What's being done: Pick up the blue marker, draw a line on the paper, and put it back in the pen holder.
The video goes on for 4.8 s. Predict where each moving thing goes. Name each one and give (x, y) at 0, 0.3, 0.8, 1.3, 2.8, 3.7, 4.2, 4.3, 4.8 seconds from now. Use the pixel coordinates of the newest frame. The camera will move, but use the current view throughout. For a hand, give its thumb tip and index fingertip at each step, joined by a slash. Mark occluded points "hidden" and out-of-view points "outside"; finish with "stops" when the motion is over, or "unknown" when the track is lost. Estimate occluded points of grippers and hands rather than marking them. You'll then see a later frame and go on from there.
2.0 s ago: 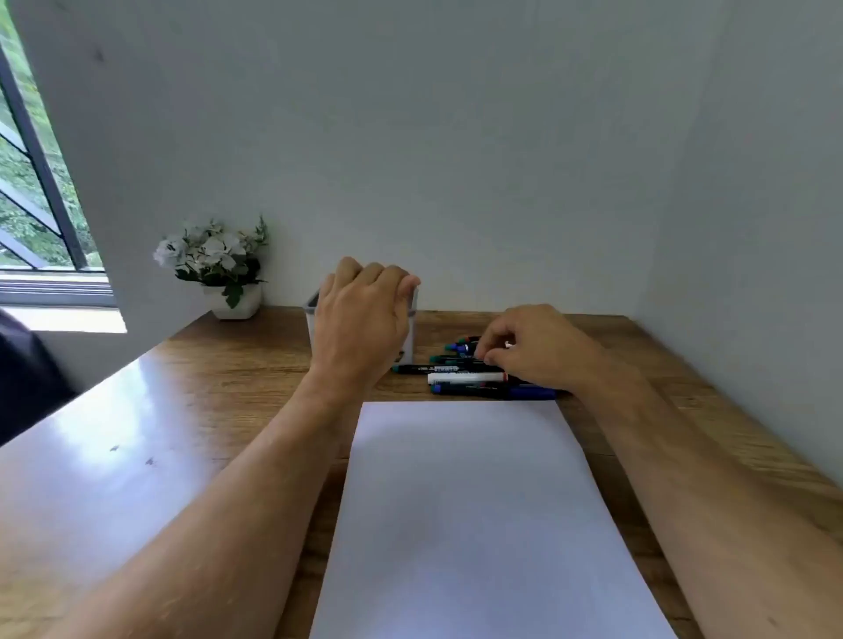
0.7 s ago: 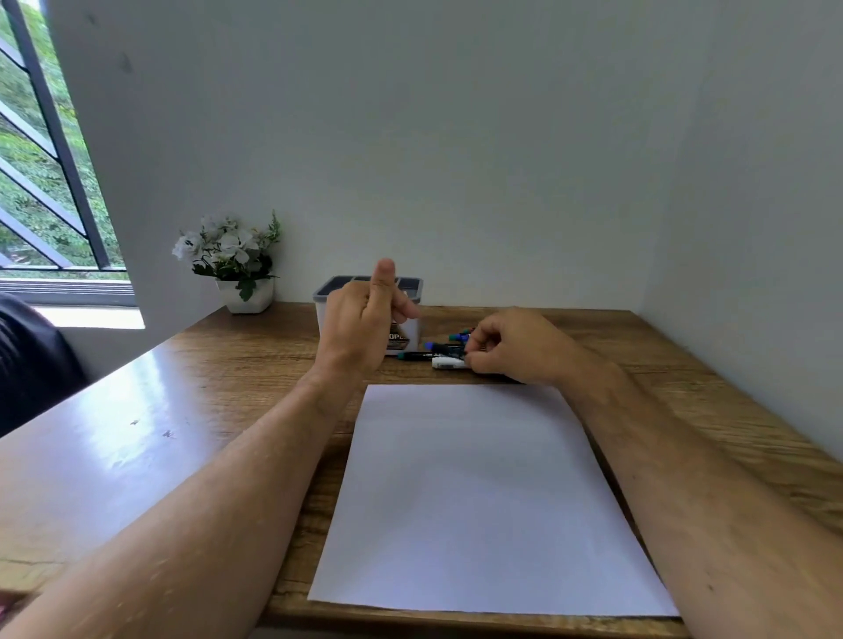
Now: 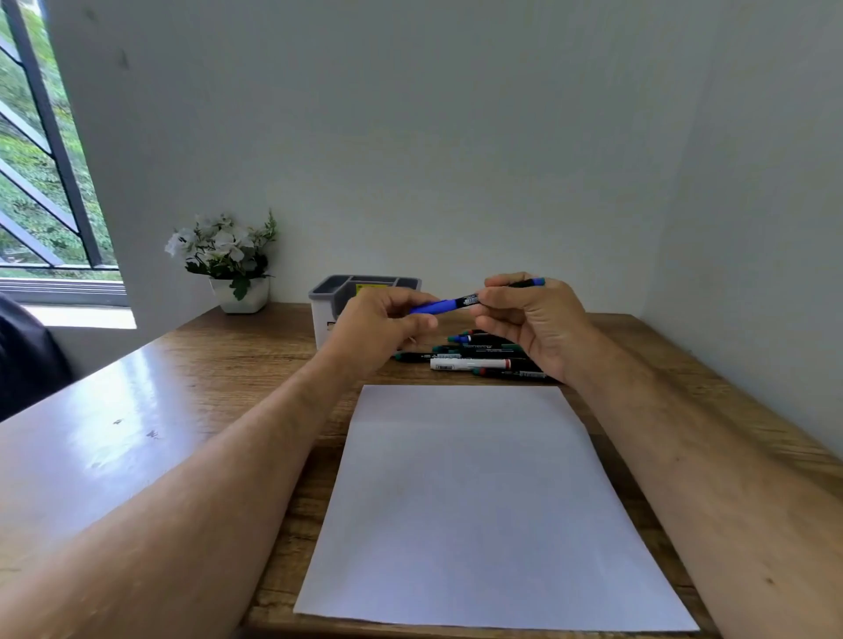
blue marker with black barrel: (472, 299) (461, 335) (467, 332) (476, 323) (432, 333) (419, 344) stops
blue marker cap: (432, 308) (432, 323) (433, 326) (401, 318) (364, 340) (363, 332) stops
left hand: (433, 321)/(440, 304) (427, 335)/(438, 316) (435, 330)/(450, 312) (399, 315)/(401, 331) (368, 372)/(369, 359) (368, 378)/(371, 357) stops
right hand: (480, 299)/(483, 287) (464, 343)/(471, 338) (451, 325)/(462, 355) (452, 316)/(471, 344) (403, 319)/(390, 343) (383, 347)/(397, 357) stops

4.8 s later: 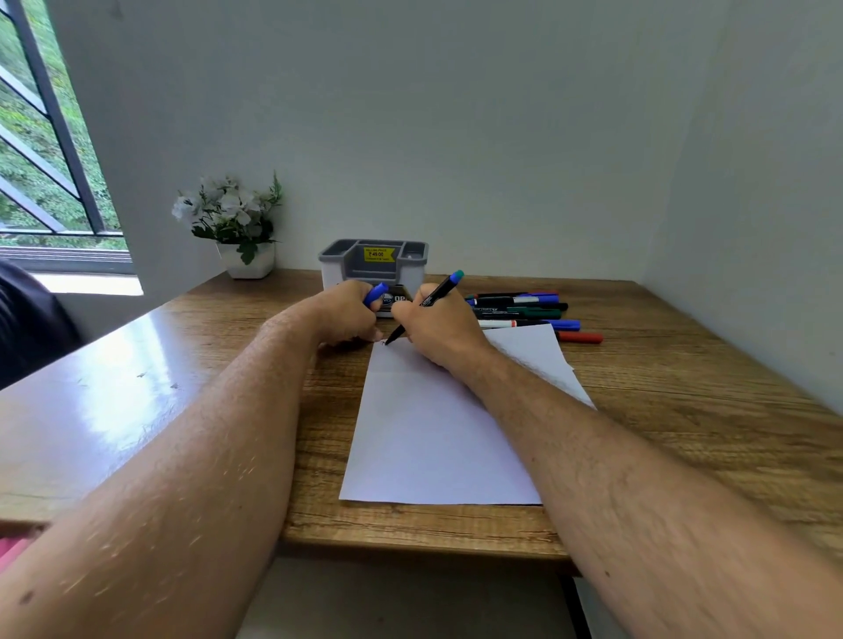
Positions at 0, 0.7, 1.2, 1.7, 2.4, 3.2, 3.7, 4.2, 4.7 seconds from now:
blue marker with black barrel: (425, 306) (482, 263) (487, 258) (473, 260) (446, 267) (440, 273) (415, 246) (406, 216) (410, 241)
blue marker cap: (375, 292) (388, 269) (400, 267) (408, 272) (403, 263) (401, 265) (381, 220) (387, 172) (407, 211)
left hand: (379, 336)/(384, 316) (386, 284)/(397, 288) (392, 279)/(404, 280) (399, 276)/(415, 283) (392, 258)/(410, 268) (394, 260)/(411, 261) (396, 223)/(369, 208) (397, 183)/(380, 154) (409, 217)/(397, 202)
right hand: (395, 306)/(407, 316) (451, 262)/(457, 271) (456, 248)/(456, 256) (444, 255)/(444, 262) (448, 256)/(448, 264) (449, 268)/(443, 276) (443, 261)/(441, 261) (450, 263)/(451, 250) (445, 273)/(444, 259)

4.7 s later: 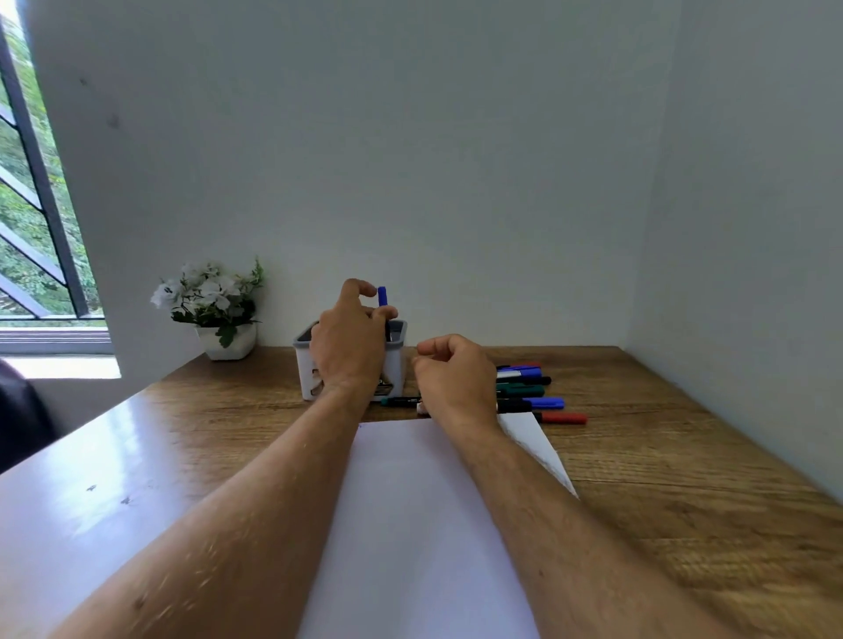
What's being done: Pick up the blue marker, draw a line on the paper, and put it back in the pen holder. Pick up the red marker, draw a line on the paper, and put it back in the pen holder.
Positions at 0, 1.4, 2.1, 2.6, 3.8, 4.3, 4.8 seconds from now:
red marker with black barrel: (545, 416) (545, 416) (495, 421) (454, 352) (426, 383) (423, 366) (421, 392)
red marker cap: (564, 418) (564, 418) (556, 406) (459, 392) (400, 338) (398, 328) (356, 347)
left hand: (384, 302)/(372, 287) (414, 365)/(425, 363) (418, 372)/(425, 369) (406, 381)/(433, 362) (382, 327)/(387, 308) (383, 319)/(395, 309) (353, 329)/(370, 325)
right hand: (420, 357)/(419, 344) (485, 394)/(486, 377) (463, 404)/(457, 388) (463, 327)/(446, 312) (420, 357)/(399, 371) (418, 333)/(414, 375) (420, 372)/(411, 349)

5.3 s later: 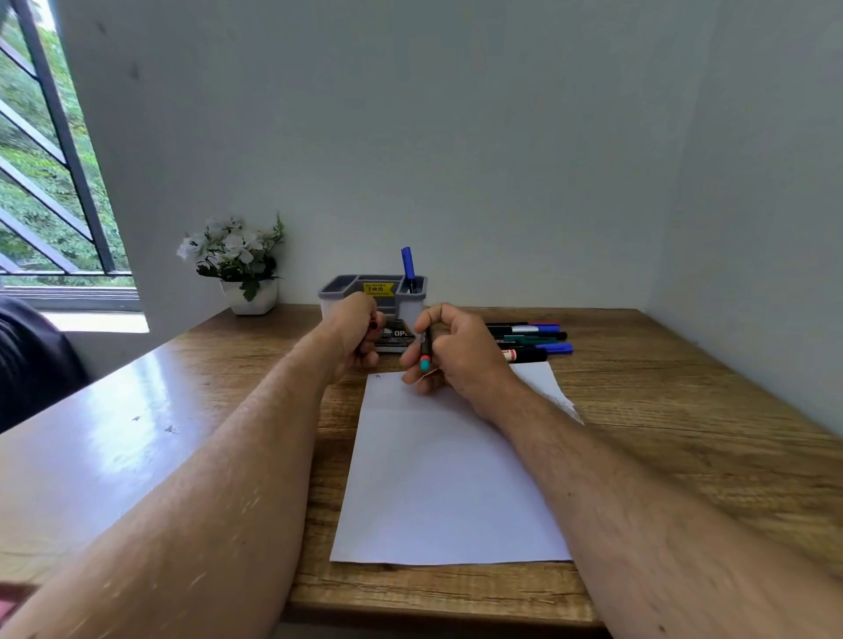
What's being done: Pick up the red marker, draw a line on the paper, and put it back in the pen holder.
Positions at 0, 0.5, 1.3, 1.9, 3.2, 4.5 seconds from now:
red marker with black barrel: (427, 347) (440, 336) (434, 339) (432, 341) (467, 307) (430, 288)
left hand: (371, 317)/(380, 325) (375, 324)/(381, 346) (387, 370)/(386, 362) (383, 374)/(393, 365) (372, 287)/(386, 305) (386, 260)/(376, 259)
right hand: (441, 356)/(415, 331) (411, 333)/(403, 338) (407, 338)/(412, 353) (406, 337)/(412, 356) (442, 305)/(441, 311) (443, 289)/(426, 281)

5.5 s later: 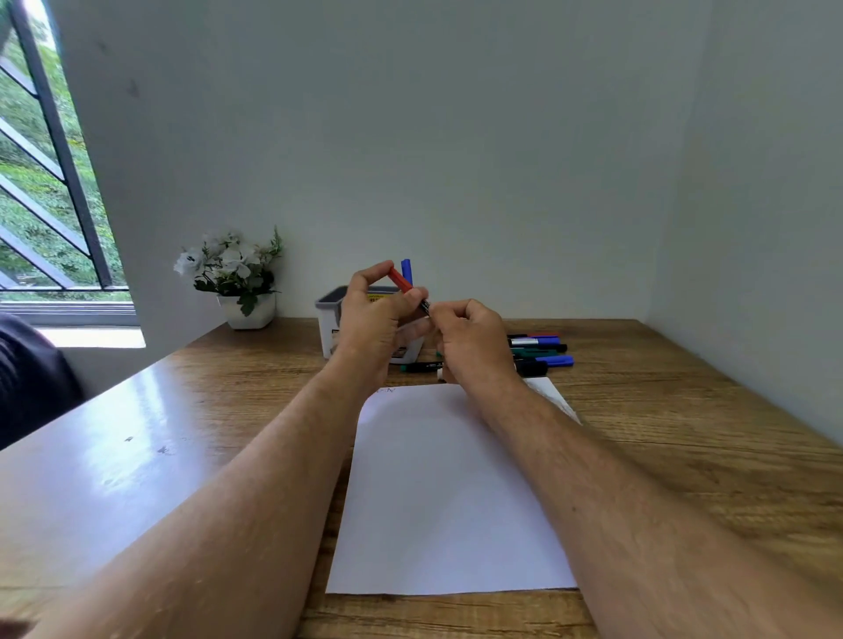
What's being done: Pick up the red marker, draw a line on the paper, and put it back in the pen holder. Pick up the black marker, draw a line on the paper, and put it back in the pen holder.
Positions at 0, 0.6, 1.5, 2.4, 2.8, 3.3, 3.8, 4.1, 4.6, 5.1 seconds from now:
red marker with black barrel: (421, 304) (398, 269) (431, 290) stops
red marker cap: (399, 279) (367, 238) (430, 281) stops
white-barrelled black marker: (519, 369) (519, 369) (519, 369) (474, 376) (473, 299) (474, 310) (435, 323) stops
black marker cap: (532, 369) (532, 369) (532, 369) (537, 366) (492, 355) (434, 342) (419, 308) (423, 303) (430, 302) (427, 308)
grey pen holder: (367, 324) (367, 324) (387, 329) (394, 328) stops
left hand: (418, 295)/(396, 270) (386, 256)/(370, 238) (436, 307)/(418, 293) (428, 324)/(444, 310) (410, 313)/(432, 282) (450, 310)/(457, 310) (418, 283)/(420, 286) (416, 277)/(430, 289) (423, 283)/(440, 294) (423, 287)/(437, 301)
right hand: (434, 301)/(429, 311) (426, 330)/(427, 306) (442, 347)/(443, 327) (458, 365)/(445, 353) (472, 300)/(455, 279) (495, 297)/(515, 275) (438, 321)/(428, 319) (432, 308)/(426, 343) (438, 305)/(434, 340) (432, 307)/(439, 350)

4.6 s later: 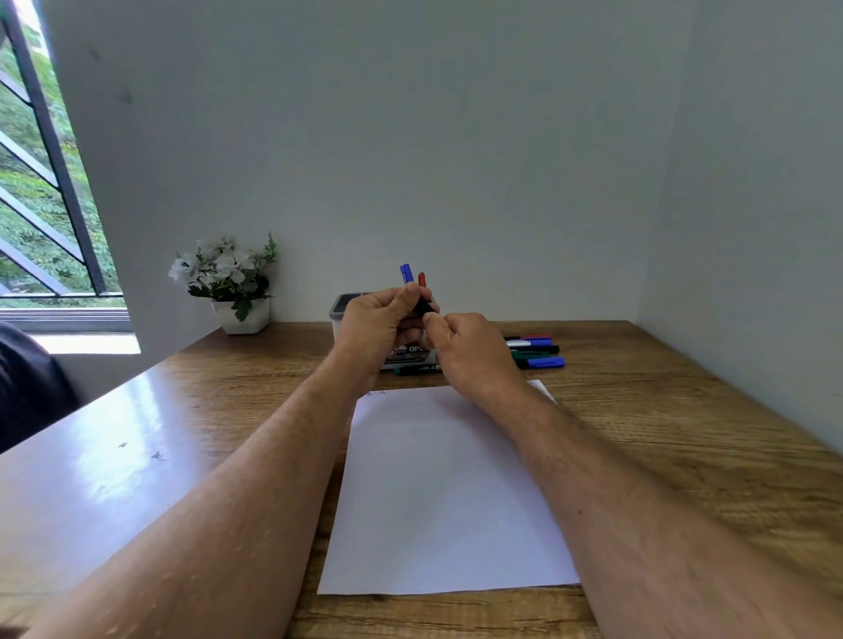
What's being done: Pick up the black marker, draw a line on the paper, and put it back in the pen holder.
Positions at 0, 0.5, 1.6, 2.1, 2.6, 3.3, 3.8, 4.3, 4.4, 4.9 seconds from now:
white-barrelled black marker: (433, 323) (431, 326) (451, 330) (444, 354) (433, 358) (435, 360) (464, 334) (446, 316) stops
black marker cap: (421, 307) (418, 313) hidden hidden hidden hidden (373, 324) (377, 302) (378, 297) (391, 300)
left hand: (415, 288)/(432, 298) (415, 291)/(429, 305) (379, 355)/(387, 369) (378, 354)/(386, 374) (396, 374)/(379, 368) (379, 335)/(381, 358) (368, 316)/(393, 320) (367, 299)/(385, 283) (367, 298)/(385, 282) (379, 301)/(400, 284)
right hand: (430, 309)/(426, 344) (424, 311)/(431, 354) (432, 350)/(418, 329) (409, 361)/(415, 371) (404, 356)/(411, 369) (407, 353)/(413, 369) (434, 330)/(432, 342) (453, 300)/(429, 300) (455, 301)/(432, 300) (449, 295)/(431, 297)

